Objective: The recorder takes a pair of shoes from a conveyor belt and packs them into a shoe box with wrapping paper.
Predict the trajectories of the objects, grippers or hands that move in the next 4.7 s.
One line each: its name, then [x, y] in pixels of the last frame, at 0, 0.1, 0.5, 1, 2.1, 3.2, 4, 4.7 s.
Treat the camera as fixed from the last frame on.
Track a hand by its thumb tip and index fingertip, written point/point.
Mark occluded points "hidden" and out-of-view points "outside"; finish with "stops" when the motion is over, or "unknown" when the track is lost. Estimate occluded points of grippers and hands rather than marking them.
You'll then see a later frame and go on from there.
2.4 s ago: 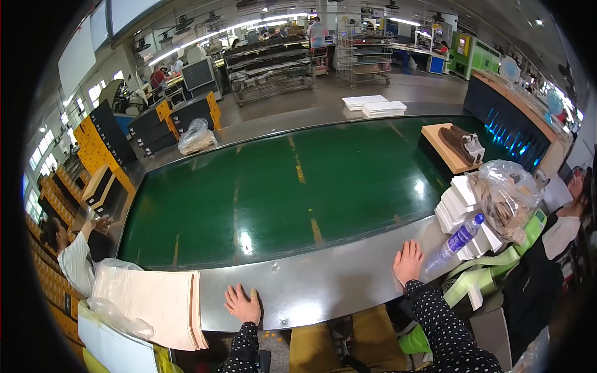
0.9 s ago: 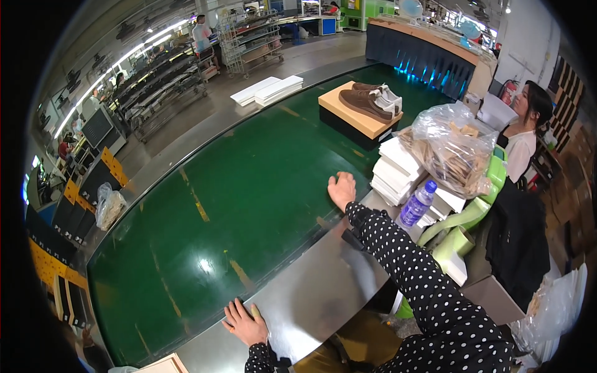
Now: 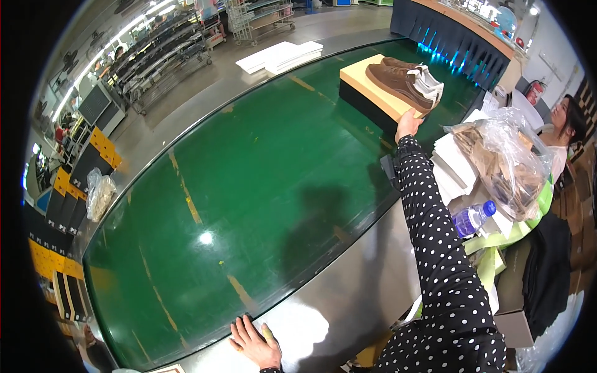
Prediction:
shoe box with tan lid: [381, 94] [376, 96] [370, 95] [358, 105] [279, 301] [268, 370] outside outside
pair of brown sneakers: [406, 82] [400, 84] [380, 82] [365, 90] [283, 234] [284, 354] [384, 289] [384, 289]
left hand: [264, 327]/[245, 319] [262, 329]/[243, 322] [263, 328]/[245, 320] [262, 329]/[244, 321] [254, 318]/[237, 312] [260, 372]/[249, 360] outside outside
right hand: [412, 107]/[418, 119] [405, 107]/[412, 120] [362, 105]/[367, 112] [342, 111]/[346, 120] [290, 250]/[299, 251] [316, 335]/[323, 314] [342, 344]/[346, 328] [312, 348]/[304, 336]

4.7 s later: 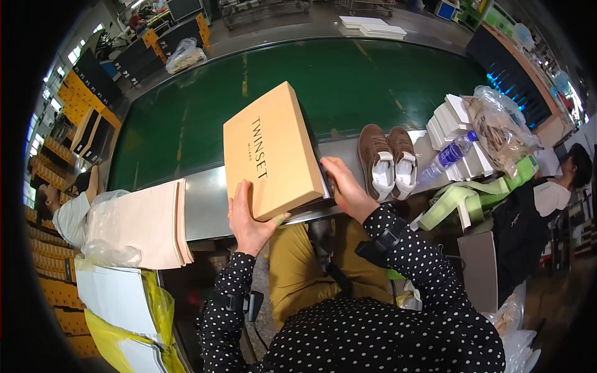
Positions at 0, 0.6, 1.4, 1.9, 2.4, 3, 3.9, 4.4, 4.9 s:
shoe box with tan lid: [275, 154] [267, 178] [278, 172] [282, 173] [277, 178] [277, 178] [277, 178] [277, 178] [268, 176]
strip of green stickers: [448, 200] [448, 200] [448, 200] [447, 201] [436, 219] [410, 232] [391, 236] [400, 247] [430, 213]
small green square sticker: hidden hidden hidden hidden hidden hidden [368, 234] [283, 202] [219, 200]
left hand: [285, 217]/[247, 182] [225, 244]/[244, 252] [293, 228]/[287, 210] [307, 229]/[306, 210] [384, 248]/[387, 228] [389, 238]/[392, 233] [373, 237]/[372, 234] [277, 198]/[275, 191] [213, 201]/[208, 196]
right hand: [326, 160]/[322, 159] [340, 186]/[341, 181] [478, 197]/[478, 191] [459, 190]/[453, 178] [430, 234]/[423, 219] [412, 217]/[410, 217] [386, 235]/[385, 231] [386, 230]/[390, 222] [330, 168]/[341, 142]

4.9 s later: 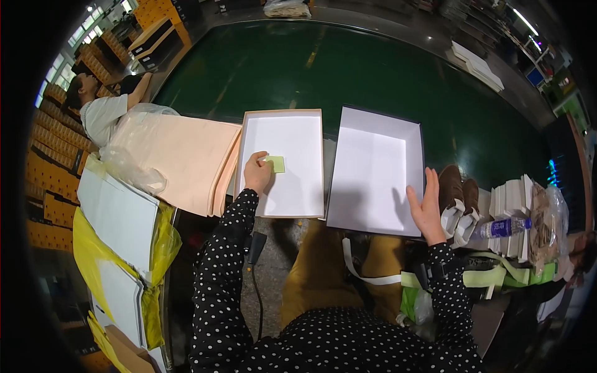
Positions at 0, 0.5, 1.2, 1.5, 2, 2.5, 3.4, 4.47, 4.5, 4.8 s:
shoe box with tan lid: [350, 170] [351, 169] [351, 172] [349, 170] [351, 169] [349, 163] [343, 168] [327, 162] stops
pink wrapping paper sheet: [177, 159] [177, 159] [177, 159] [177, 159] [177, 159] [177, 159] [189, 153] [343, 149] [348, 152] [369, 178]
left hand: [270, 163]/[265, 155] [274, 157]/[270, 147] [277, 157]/[274, 146] [272, 157]/[259, 145] [311, 170]/[285, 147] [250, 173]/[234, 159] [205, 171]/[194, 162] [332, 166]/[332, 143] [319, 160]/[316, 136] [281, 163]/[269, 142]
right hand: [410, 190]/[428, 171] [408, 193]/[425, 174] [408, 195]/[421, 179] [407, 193]/[420, 178] [408, 196]/[419, 183] [405, 189]/[417, 174] [407, 193]/[416, 175] [424, 151]/[419, 152] [437, 152]/[431, 154] [471, 171]/[470, 175]

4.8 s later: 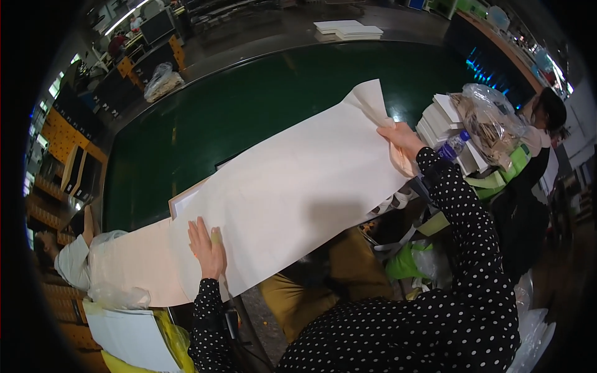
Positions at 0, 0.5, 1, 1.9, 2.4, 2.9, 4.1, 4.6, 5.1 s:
pink wrapping paper sheet: [294, 196] [307, 194] [318, 187] [315, 174] [272, 206] [154, 323] stops
white tissue paper sheet: [131, 336] [131, 336] [131, 336] [131, 336] [131, 336] [126, 339] [126, 341] [187, 340] [251, 334]
left hand: [215, 231]/[198, 218] [223, 241]/[208, 228] [269, 196]/[249, 178] [294, 186]/[279, 176] [261, 188]/[248, 175] [159, 342]/[149, 349] [152, 328]/[156, 326] [289, 322]/[296, 314] [362, 307]/[364, 294]
right hand: [378, 130]/[382, 133] [389, 137]/[391, 143] [386, 140]/[391, 145] [398, 143]/[402, 144] [399, 133]/[403, 133] [388, 88]/[395, 93] [187, 275]/[200, 275] [161, 276]/[178, 279] [257, 305]/[255, 304]

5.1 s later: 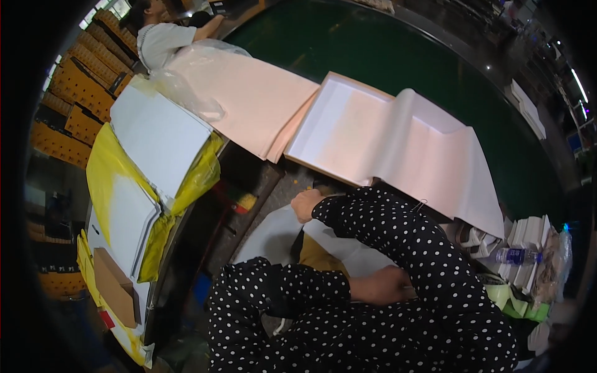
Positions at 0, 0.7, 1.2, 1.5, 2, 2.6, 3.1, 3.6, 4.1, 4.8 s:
white tissue paper sheet: [298, 233] [345, 243] [443, 176] [454, 173] [444, 163] [452, 148] [440, 142] [435, 146] [430, 153] [433, 154]
left hand: [405, 295]/[413, 287] [407, 309]/[410, 307] [413, 298]/[417, 293] [399, 281]/[415, 274] [371, 262]/[380, 255] [464, 180]/[476, 159] [433, 185]/[439, 161] [424, 179]/[431, 157] [440, 135]/[431, 128] [420, 95]/[407, 100]
right hand: [305, 215]/[302, 213] [312, 217]/[314, 216] [404, 90]/[397, 76] [469, 110]/[470, 103] [471, 111]/[469, 121] [464, 116]/[455, 122] [462, 120]/[459, 124] [462, 120]/[465, 127] stops

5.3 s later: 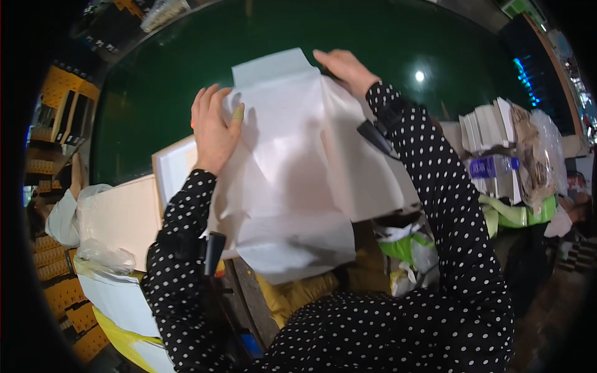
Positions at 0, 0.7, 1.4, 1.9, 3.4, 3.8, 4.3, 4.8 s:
shoe box with tan lid: [266, 173] [245, 173] [245, 173] [245, 173] [245, 173] [245, 173] [245, 173] hidden
white tissue paper sheet: [289, 168] [284, 219] [266, 278] stops
white tissue paper sheet: hidden hidden [169, 370] [162, 359] [213, 234] [314, 167] [310, 174] [281, 166]
left hand: [237, 110]/[227, 97] [283, 173]/[276, 149] [156, 352]/[154, 356] [167, 356]/[164, 360] [199, 299]/[172, 287] [178, 225]/[156, 206] [203, 259]/[173, 231] [144, 169]/[131, 154]
right hand: [313, 55]/[320, 71] [345, 251]/[345, 235] [367, 240]/[365, 231] [430, 172]/[424, 163] [415, 26]/[394, 27] [471, 72]/[464, 78] [465, 76]/[468, 84] [456, 89]/[465, 98]

